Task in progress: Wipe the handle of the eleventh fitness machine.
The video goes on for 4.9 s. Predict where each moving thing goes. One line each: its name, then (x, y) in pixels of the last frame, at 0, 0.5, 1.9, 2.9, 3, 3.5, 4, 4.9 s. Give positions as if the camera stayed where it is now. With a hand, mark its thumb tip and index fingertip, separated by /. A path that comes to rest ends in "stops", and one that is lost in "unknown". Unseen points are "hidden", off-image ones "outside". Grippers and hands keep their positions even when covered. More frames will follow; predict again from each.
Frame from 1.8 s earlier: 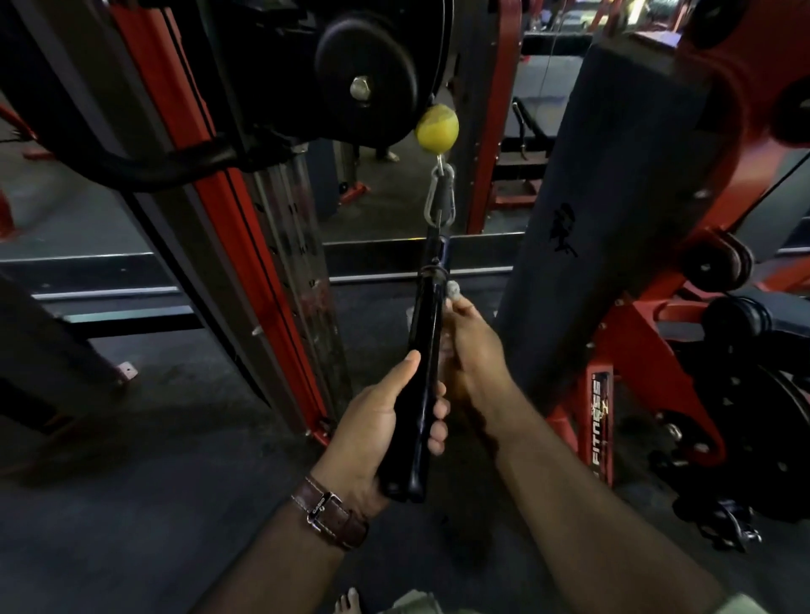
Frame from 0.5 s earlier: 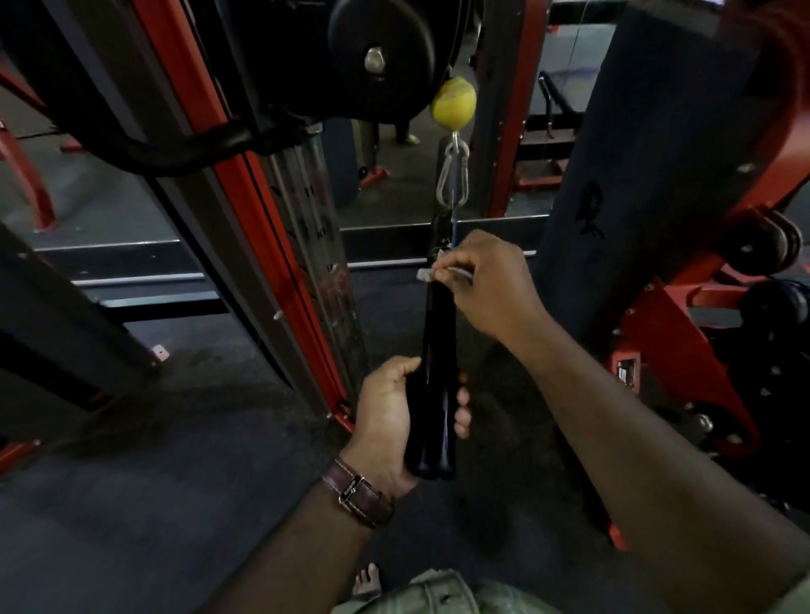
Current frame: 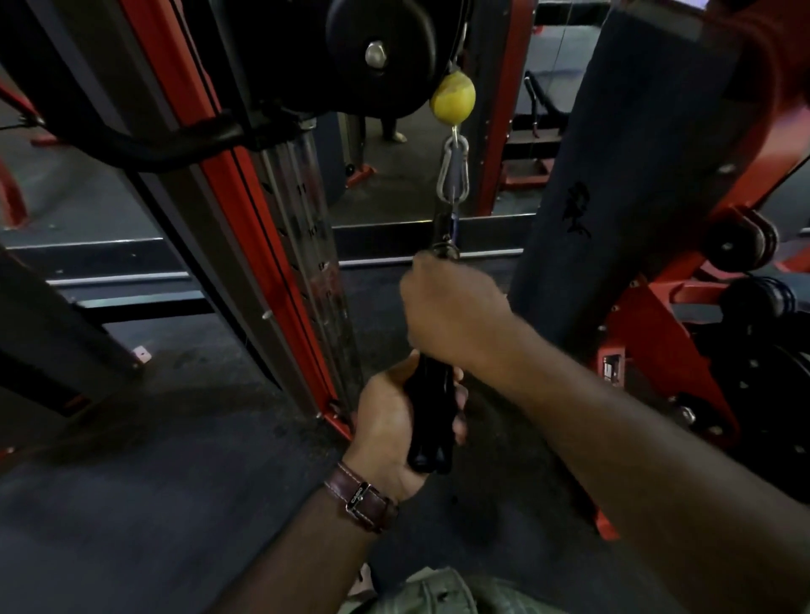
crumpled white wipe: (424, 337) (426, 317) (426, 429) (404, 374) (385, 351) (414, 335) (404, 393) (420, 370)
left hand: (426, 354)/(465, 376) (415, 362)/(460, 378) (458, 257)/(467, 275) (451, 248)/(462, 271) (452, 251)/(461, 276) (448, 259)/(456, 284) (443, 260)/(460, 284) (430, 263)/(468, 294)
right hand: (408, 297)/(409, 293) (448, 325)/(436, 321) (447, 439)/(422, 446) (429, 374)/(408, 359) (407, 352)/(387, 351) (436, 361)/(424, 353) (439, 408)/(415, 395) (458, 356)/(440, 345)

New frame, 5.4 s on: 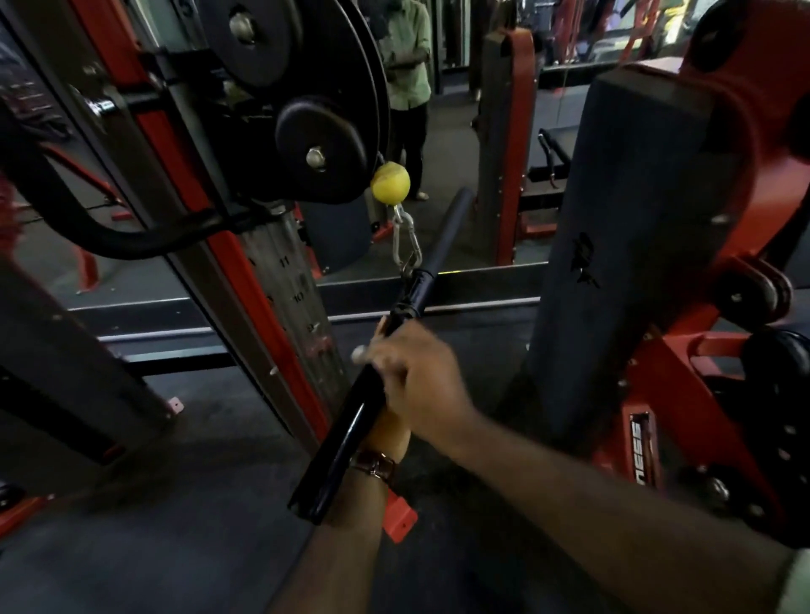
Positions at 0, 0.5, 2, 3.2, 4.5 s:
crumpled white wipe: (362, 354) (429, 282) (431, 280) (497, 297) hidden
right hand: (386, 359)/(369, 353) (445, 292)/(442, 277) (449, 293)/(436, 286) (497, 305)/(501, 295) (467, 254)/(470, 252)

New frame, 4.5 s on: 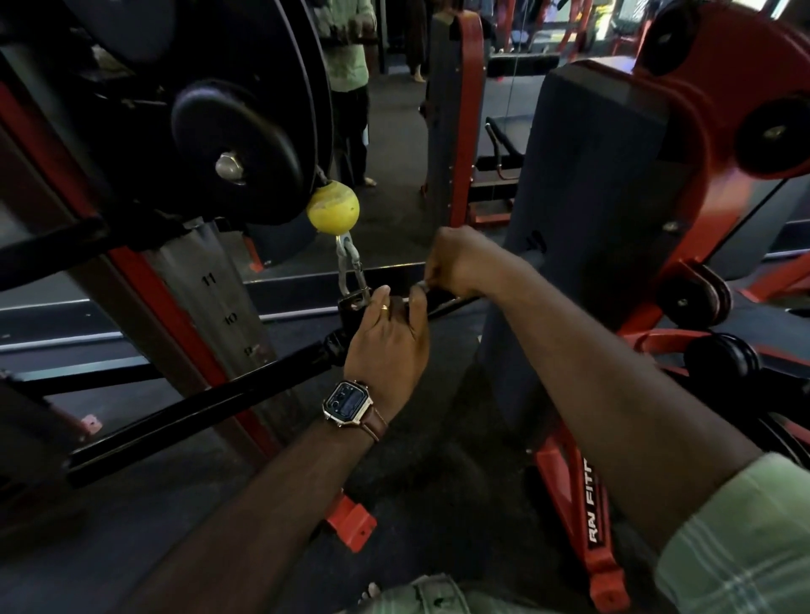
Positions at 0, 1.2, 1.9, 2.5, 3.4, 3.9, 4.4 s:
black straight cable bar: (370, 333) (356, 352) (343, 364) (329, 379) (327, 386) (318, 390) (312, 396)
crumpled white wipe: hidden (452, 330) (441, 309) (473, 295) (451, 304) (483, 336) (504, 303)
left hand: (407, 323)/(405, 283) (421, 344)/(396, 327) (414, 334)/(417, 320) (411, 357)/(403, 342) (442, 346)/(426, 328) (420, 353)/(413, 333) (436, 354)/(407, 341)
right hand: (429, 271)/(433, 270) (460, 335)/(464, 325) (452, 338)/(439, 318) (486, 286)/(483, 288) (458, 320)/(452, 311) (486, 329)/(483, 321) (484, 332)/(486, 310)

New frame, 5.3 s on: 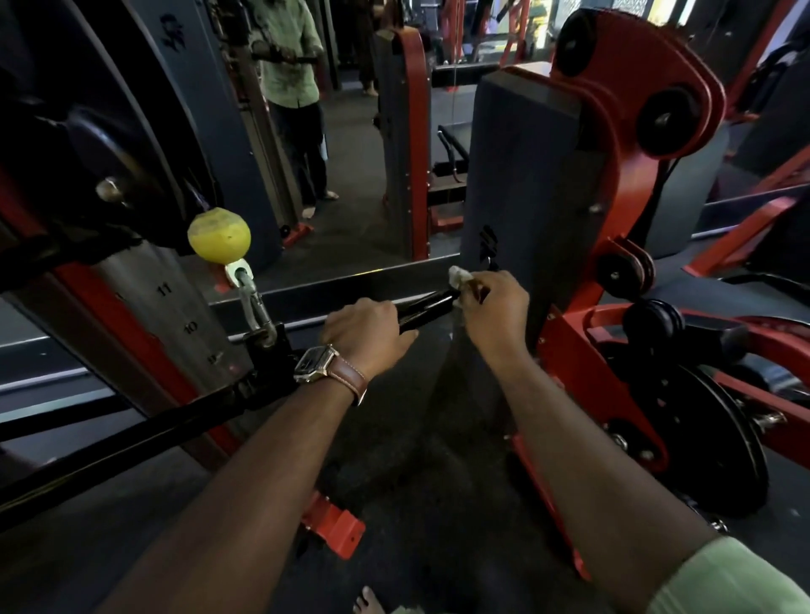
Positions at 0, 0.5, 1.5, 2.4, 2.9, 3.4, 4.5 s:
black straight cable bar: (276, 382) (272, 381) (263, 394) (261, 397) (252, 398) (248, 395) (254, 397)
crumpled white wipe: (459, 279) (413, 290) (449, 309) (419, 281) (442, 282) (400, 311) (423, 317)
left hand: (416, 326)/(390, 324) (404, 320)/(381, 318) (420, 327)/(389, 329) (396, 328)/(375, 318) (394, 337)/(367, 326) (393, 351)/(365, 338) (392, 338)/(366, 329)
right hand: (463, 289)/(462, 280) (421, 300)/(417, 292) (443, 285)/(442, 280) (437, 298)/(425, 289) (440, 292)/(435, 287) (405, 305)/(406, 319) (445, 315)/(440, 307)

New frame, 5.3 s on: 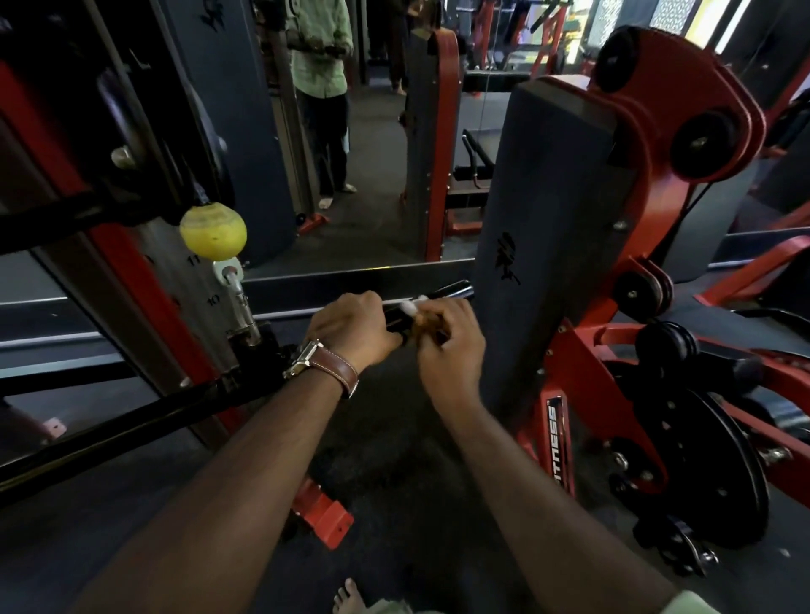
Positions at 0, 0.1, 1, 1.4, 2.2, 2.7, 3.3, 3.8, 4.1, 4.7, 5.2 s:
black straight cable bar: (262, 375) (266, 369) (334, 331) (341, 319) stops
crumpled white wipe: (413, 308) (421, 305) (203, 350) (69, 275) (19, 206) (46, 207) (89, 242) (46, 206) (54, 215) (38, 193) outside
left hand: (399, 329)/(380, 320) (403, 330)/(382, 319) (210, 384)/(209, 375) (11, 336)/outside outside outside outside outside outside outside outside
right hand: (424, 326)/(422, 306) (427, 320)/(429, 300) (208, 371)/(204, 315) (63, 272)/(75, 262) (37, 213)/(31, 205) (44, 194)/(50, 199) (95, 240)/(76, 231) (66, 247)/(46, 233) (52, 224)/(51, 219) (55, 196)/(41, 188) outside

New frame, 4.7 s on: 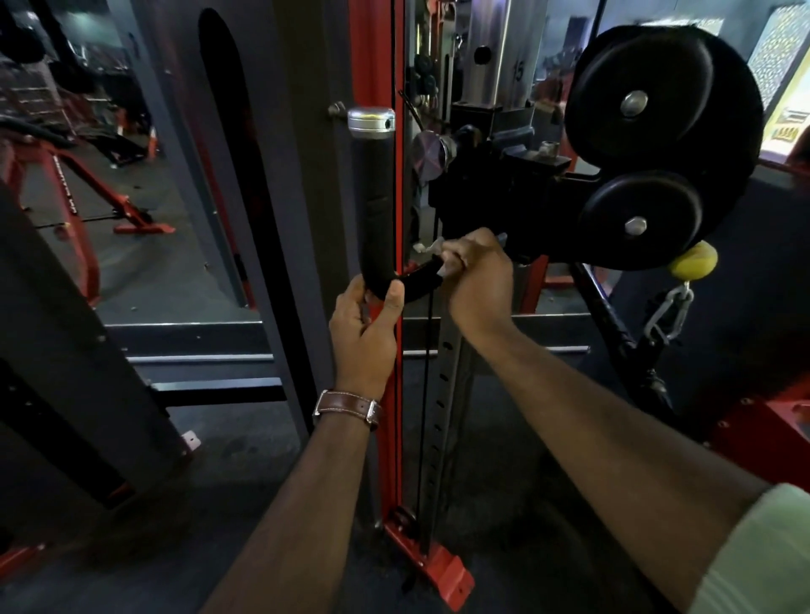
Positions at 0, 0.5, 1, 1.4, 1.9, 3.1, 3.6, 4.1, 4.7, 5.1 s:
crumpled white wipe: (439, 256) (413, 274) (408, 280) (405, 312) (368, 299) (356, 306) (354, 310) (352, 313) (360, 266) (365, 234)
left hand: (399, 284)/(399, 277) (322, 269)/(395, 278) (331, 269)/(416, 278) (313, 264)/(414, 273) (303, 261)/(399, 290) (334, 226)/(381, 280) unknown
right hand: (454, 259)/(441, 252) (423, 290)/(412, 274) (424, 298)/(412, 284) (408, 318)/(414, 307) (372, 303)/(379, 297) (364, 285)/(359, 286) unknown

